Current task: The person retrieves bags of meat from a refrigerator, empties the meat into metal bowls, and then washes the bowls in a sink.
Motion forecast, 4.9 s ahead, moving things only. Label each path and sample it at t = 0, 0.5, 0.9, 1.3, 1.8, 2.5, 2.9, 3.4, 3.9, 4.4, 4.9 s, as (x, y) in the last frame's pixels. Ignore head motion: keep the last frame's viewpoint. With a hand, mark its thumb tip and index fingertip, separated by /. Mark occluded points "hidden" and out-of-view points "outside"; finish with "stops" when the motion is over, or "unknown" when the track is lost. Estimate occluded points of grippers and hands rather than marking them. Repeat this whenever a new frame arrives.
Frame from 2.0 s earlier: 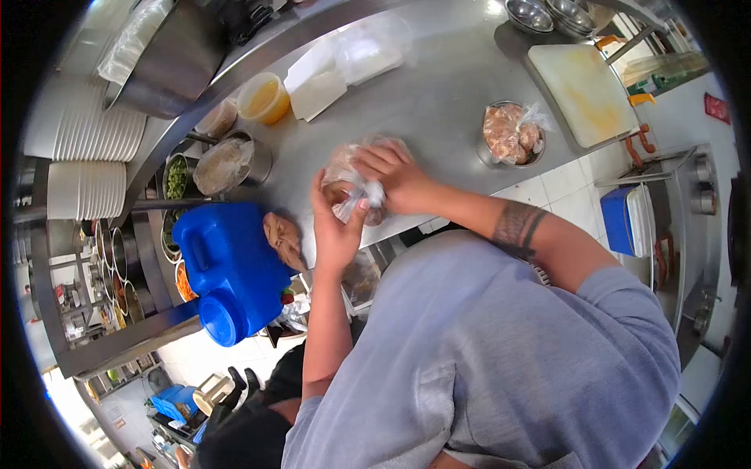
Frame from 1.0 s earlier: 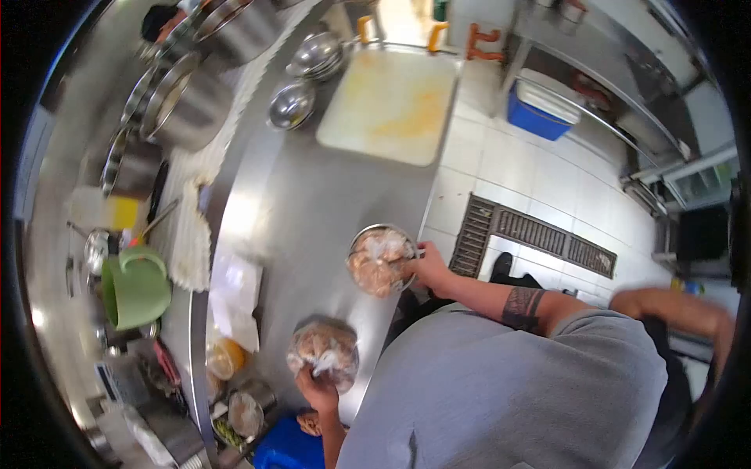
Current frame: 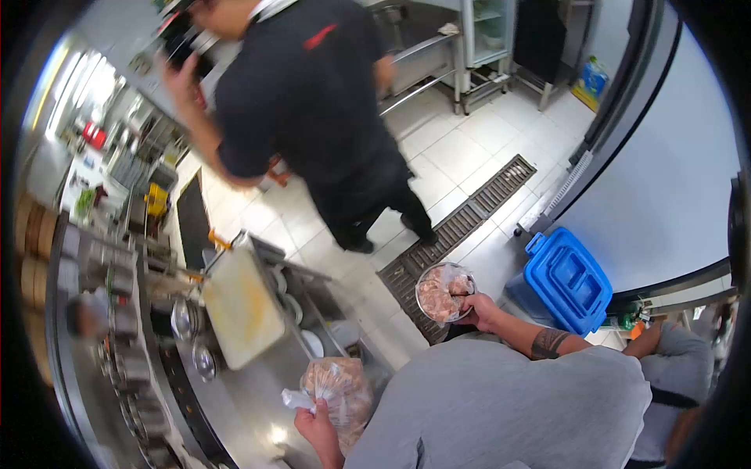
large clear bag of raw meat: (338, 394) (421, 202) (434, 98) (484, 54) (537, 36) (608, 30) (626, 35) (628, 38) (611, 33) (610, 45) (625, 48)
steel pot of bagged raw meat: (446, 293) (525, 167) (548, 125) (561, 114) (581, 68) (602, 65) (612, 68) (616, 67) (619, 64) (612, 81) (621, 79)
steel refrigerator door: hidden hidden hidden (635, 82) (635, 82) (635, 82) (635, 82) (655, 66) (627, 42) (615, 23) (615, 23)
left hand: (322, 397)/(320, 399) (404, 187)/(397, 186) (432, 93)/(434, 96) (483, 49)/(479, 48) (536, 34)/(539, 32) (614, 28)/(614, 29) (631, 31)/(633, 31) (638, 37)/(639, 37) (616, 32)/(620, 33) (616, 47)/(615, 45) (628, 48)/(627, 47)
right hand: (463, 304)/(456, 297) (532, 182)/(524, 183) (549, 135)/(545, 138) (562, 121)/(558, 125) (582, 73)/(580, 78) (603, 67)/(605, 74) (612, 72)/(614, 76) (615, 68)/(616, 73) (617, 64)/(616, 70) (613, 83)/(614, 89) (616, 80)/(617, 82)

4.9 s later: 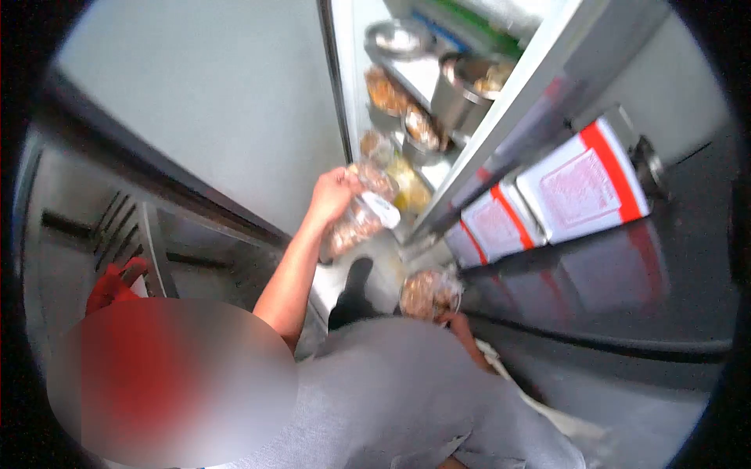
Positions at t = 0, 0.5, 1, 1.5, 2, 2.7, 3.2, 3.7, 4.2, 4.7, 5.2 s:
large clear bag of raw meat: (361, 211) (340, 226) (359, 188) (349, 203) (354, 184) (365, 100) (354, 182) (351, 181) (339, 169) (348, 198) (352, 203)
steel pot of bagged raw meat: (431, 295) (415, 278) (421, 260) (417, 266) (410, 233) (407, 159) (392, 29) (382, 21) stops
shallow steel bowl with pale meat: (399, 40) (399, 40) (399, 40) (399, 40) (399, 40) (399, 44) (370, 123) (370, 110) (352, 43) (399, 2) (401, 2)
left hand: (360, 184)/(354, 184) (341, 207)/(338, 205) (359, 171)/(358, 154) (348, 182)/(349, 177) (361, 134)/(357, 150) (374, 45)/(373, 59) (352, 131)/(347, 146) (350, 125)/(353, 141) (321, 115)/(335, 148) (342, 143)/(345, 169) (364, 185)/(360, 189)
right hand: (434, 321)/(437, 317) (419, 306)/(423, 304) (430, 275)/(432, 274) (425, 289)/(424, 286) (422, 260)/(422, 246) (425, 197)/(420, 186) (402, 37)/(402, 40) (384, 127)/(394, 109) (374, 70)/(376, 58) (402, 19)/(425, 3) unknown

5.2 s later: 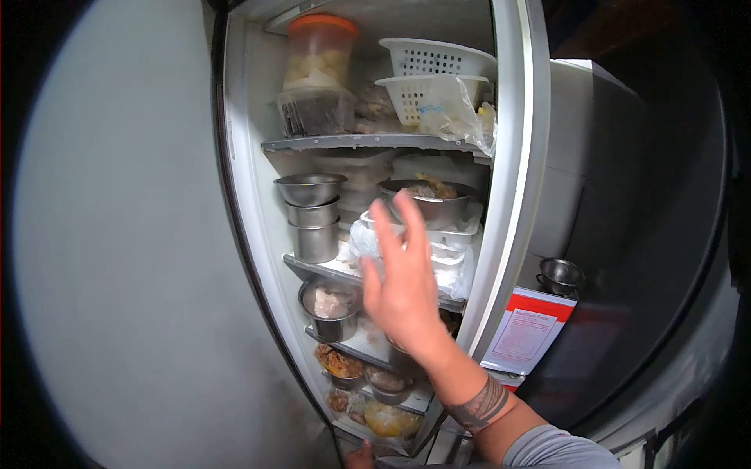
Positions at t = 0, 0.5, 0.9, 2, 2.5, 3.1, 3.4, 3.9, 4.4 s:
large clear bag of raw meat: (381, 465) (386, 466) (389, 467) (382, 460) (387, 461) outside (375, 448) (354, 428) (336, 375)
shallow steel bowl with pale meat: (330, 298) (330, 298) (330, 298) (330, 298) (330, 298) (330, 298) (330, 298) (332, 297) (380, 363)
large steel mixing bowl: (432, 202) (424, 198) (420, 194) (428, 183) (425, 192) stops
small bag of meat: (429, 189) (429, 189) (429, 189) hidden (401, 168) (345, 244) (337, 402) (328, 393) (322, 309)
left hand: (368, 443)/(363, 446) (379, 448)/(367, 442) (376, 442)/(379, 458) (387, 443)/(389, 453) (390, 445)/(393, 452) (387, 442)/(384, 451) (366, 425)/(362, 417) (326, 394)/(332, 388) (320, 321)/(321, 329)
right hand: (376, 255)/(384, 207) (391, 256)/(410, 210) (397, 231)/(418, 192) (415, 179)/(419, 173) (414, 164)/(422, 158) (375, 228)/(363, 227) (345, 376)/(342, 376) (347, 303)/(347, 305) (412, 374)/(409, 372)

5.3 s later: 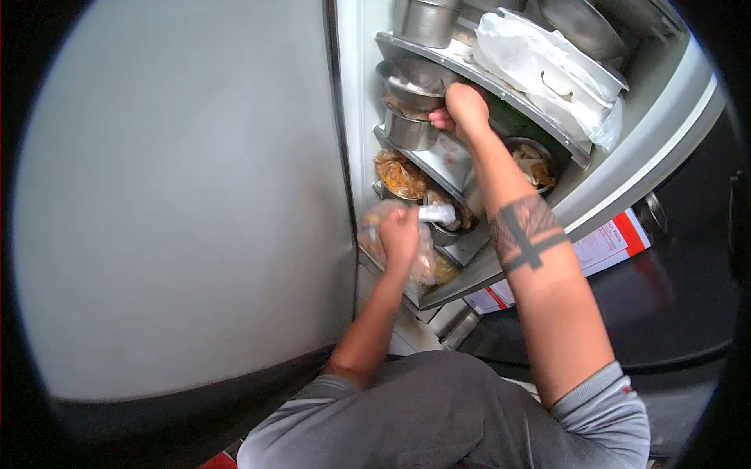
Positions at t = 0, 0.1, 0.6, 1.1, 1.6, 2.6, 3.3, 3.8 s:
large clear bag of raw meat: (399, 240) (399, 269) (419, 323) (427, 271) (467, 298) (581, 321) (676, 319) hidden
stacked white plastic baskets: hidden hidden hidden hidden hidden hidden (455, 130) (499, 209)
left hand: (413, 207)/(410, 220) (417, 237)/(413, 248) (434, 304)/(426, 308) (503, 277)/(491, 282) (603, 347)/(630, 255) unknown
right hand: (449, 85)/(440, 92) (444, 83)/(437, 88) (450, 120)/(455, 133) (461, 267)/(436, 266) (485, 260)/(459, 251) (619, 319)/(603, 292) unknown

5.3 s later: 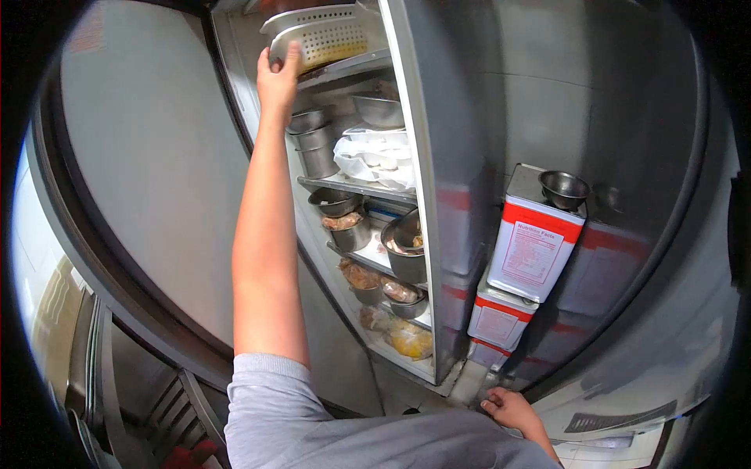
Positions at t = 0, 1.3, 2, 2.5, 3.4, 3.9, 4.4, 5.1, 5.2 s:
steel refrigerator door: (158, 182) (341, 276) hidden hidden hidden hidden hidden hidden hidden
left hand: (296, 42)/(271, 47) (456, 414)/(454, 406) (552, 441)/(549, 435) (613, 435)/(609, 431) unknown
right hand: (487, 400)/(494, 390) outside outside unknown

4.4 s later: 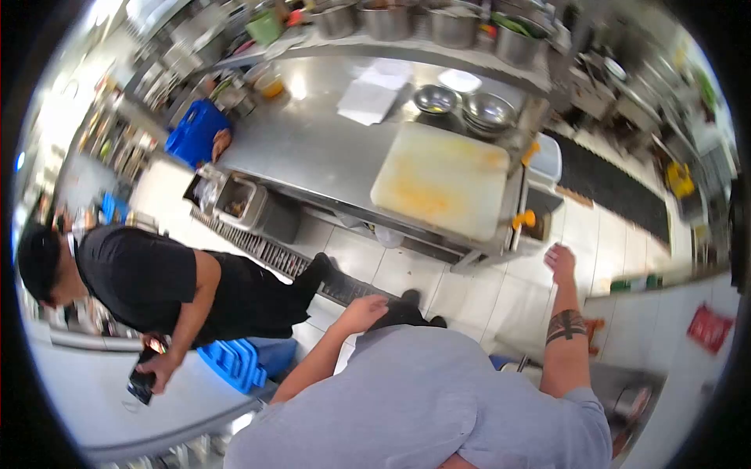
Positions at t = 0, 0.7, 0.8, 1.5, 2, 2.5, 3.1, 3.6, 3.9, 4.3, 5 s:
beige hand towel: hidden (554, 118) (556, 121) (544, 136) hidden hidden hidden hidden hidden hidden hidden
orange wiping cloth: (221, 143) (221, 143) (221, 143) (221, 143) (221, 143) (221, 143) (212, 145) (301, 172) (304, 139) (276, 97) (322, 169)
left hand: (386, 308)/(384, 299) (541, 182)/(536, 178) (564, 165)/(556, 157) (528, 146)/(524, 156) (350, 225)/(349, 220) (236, 273)/(235, 277) (180, 230)/(182, 230) (211, 199)/(215, 199) (214, 203)/(218, 204) (211, 202)/(214, 204) (239, 108)/(237, 105)
right hand: (560, 242)/(556, 240) (558, 99)/(554, 95) (566, 108)/(561, 108) (532, 157)/(530, 159) (369, 250)/(370, 241) (232, 166)/(237, 172) (216, 140)/(218, 139) (308, 164)/(322, 155) (305, 131)/(317, 121) (267, 100)/(271, 94) (325, 163)/(334, 153)

